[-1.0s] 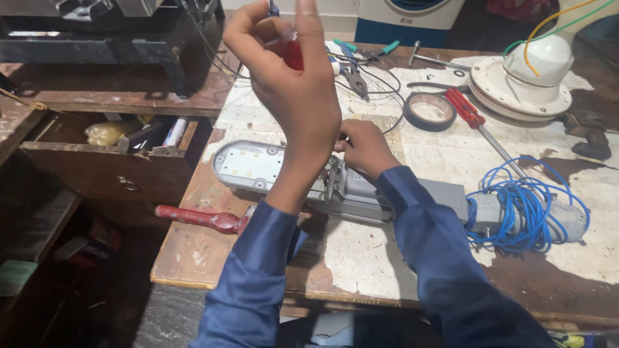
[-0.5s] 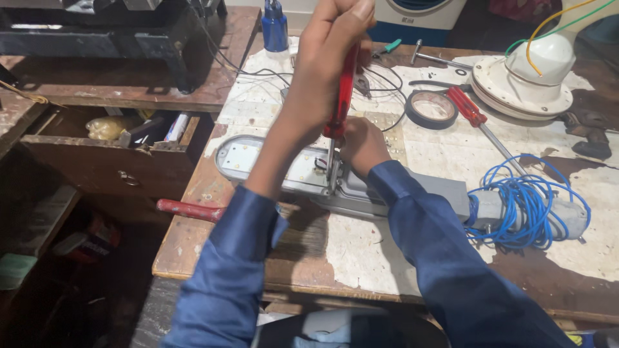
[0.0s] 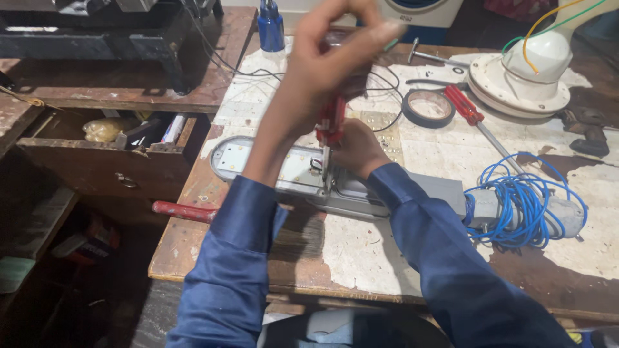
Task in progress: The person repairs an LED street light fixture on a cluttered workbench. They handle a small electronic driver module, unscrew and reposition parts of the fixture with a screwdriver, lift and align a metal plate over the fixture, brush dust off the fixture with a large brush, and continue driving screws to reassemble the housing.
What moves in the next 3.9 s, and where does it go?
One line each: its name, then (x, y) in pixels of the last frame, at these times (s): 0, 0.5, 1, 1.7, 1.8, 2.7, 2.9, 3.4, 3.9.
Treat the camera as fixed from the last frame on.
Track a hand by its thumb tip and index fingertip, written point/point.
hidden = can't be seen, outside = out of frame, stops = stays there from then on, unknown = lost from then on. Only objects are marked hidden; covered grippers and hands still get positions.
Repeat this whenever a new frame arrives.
red-handled screwdriver: (332, 116) (290, 112) (264, 93) (241, 107) (240, 111) (236, 127) (236, 133) (235, 143) (238, 143)
left hand: (386, 29)/(375, 27) (283, 4)/(280, 13) (175, 2)/(187, 13) (114, 58)/(139, 67) (112, 69)/(137, 77) (130, 108)/(150, 118) (128, 122)/(149, 130) (133, 140)/(154, 146) (138, 138)/(157, 146)
right hand: (326, 145)/(316, 133) (317, 146)/(321, 145) (331, 125)/(329, 118) (339, 120)/(336, 114) (340, 119)/(337, 114) (340, 119)/(339, 110) (336, 121)/(333, 111) (326, 135)/(325, 113) (328, 133)/(326, 115)

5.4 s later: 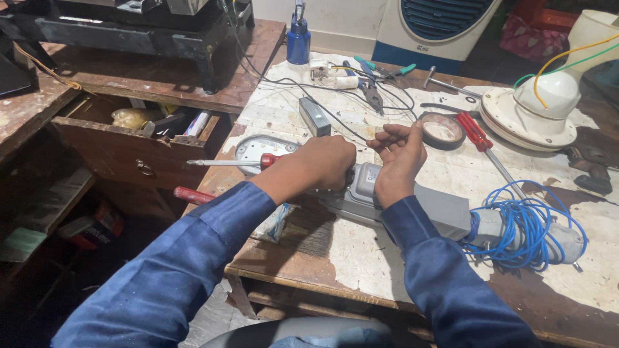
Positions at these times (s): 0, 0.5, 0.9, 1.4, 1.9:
red-handled screwdriver: (266, 162) (268, 168) (251, 159) (174, 166) (175, 168)
left hand: (336, 179)/(338, 171) (337, 179)/(340, 169) (326, 163)/(325, 156) (255, 146)/(258, 142) (253, 146)/(255, 141)
right hand: (423, 121)/(392, 130) (416, 120)/(388, 129) (397, 118)/(372, 131) (313, 168)/(312, 151) (314, 167)/(314, 156)

